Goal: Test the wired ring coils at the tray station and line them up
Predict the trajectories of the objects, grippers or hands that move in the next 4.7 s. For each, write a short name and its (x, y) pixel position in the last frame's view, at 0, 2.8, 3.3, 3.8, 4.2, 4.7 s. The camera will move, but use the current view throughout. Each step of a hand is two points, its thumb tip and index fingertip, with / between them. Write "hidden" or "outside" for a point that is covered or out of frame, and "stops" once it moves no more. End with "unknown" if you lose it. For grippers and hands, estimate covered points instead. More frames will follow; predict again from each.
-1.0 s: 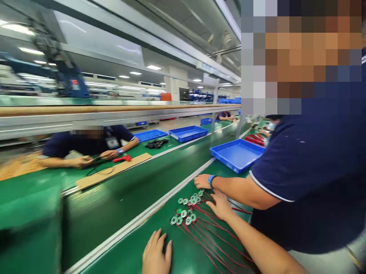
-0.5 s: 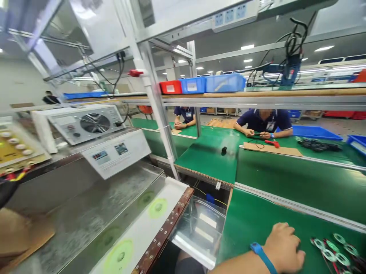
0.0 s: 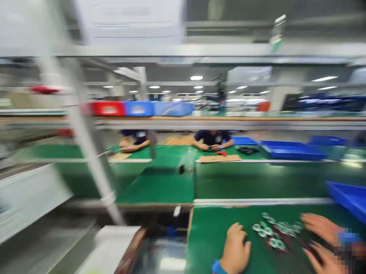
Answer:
right hand: (287, 236)/(285, 239) (315, 252)/(317, 249) stops

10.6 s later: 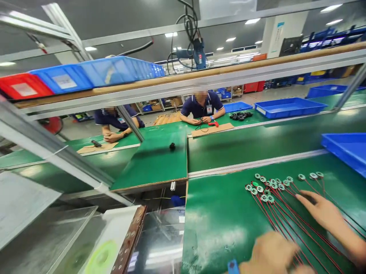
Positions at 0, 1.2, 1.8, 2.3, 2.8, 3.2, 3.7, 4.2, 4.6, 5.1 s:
right hand: (294, 194)/(296, 192) (213, 173)/(212, 177) (212, 172)/(210, 179) (212, 171)/(209, 178) (212, 173)/(211, 179) (212, 174)/(211, 179) (212, 173)/(210, 179) (213, 172)/(212, 181) (211, 178)/(210, 179) (313, 175)/(320, 173)

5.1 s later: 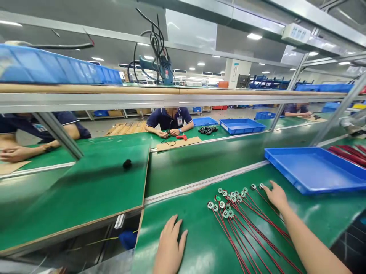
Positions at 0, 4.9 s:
left hand: (184, 232)/(183, 223) (184, 202)/(187, 209)
right hand: (264, 187)/(269, 184) (259, 188)/(262, 190)

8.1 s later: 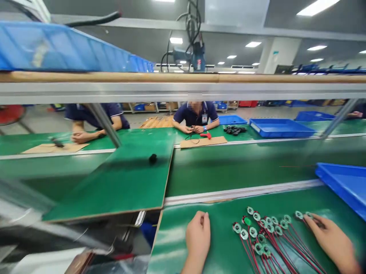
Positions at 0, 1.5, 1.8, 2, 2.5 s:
ring coil with red wire: (309, 216) (303, 210) (306, 214) (302, 214) (303, 213)
right hand: (303, 215)/(308, 218) (303, 213)/(302, 213) (302, 214)/(301, 215) stops

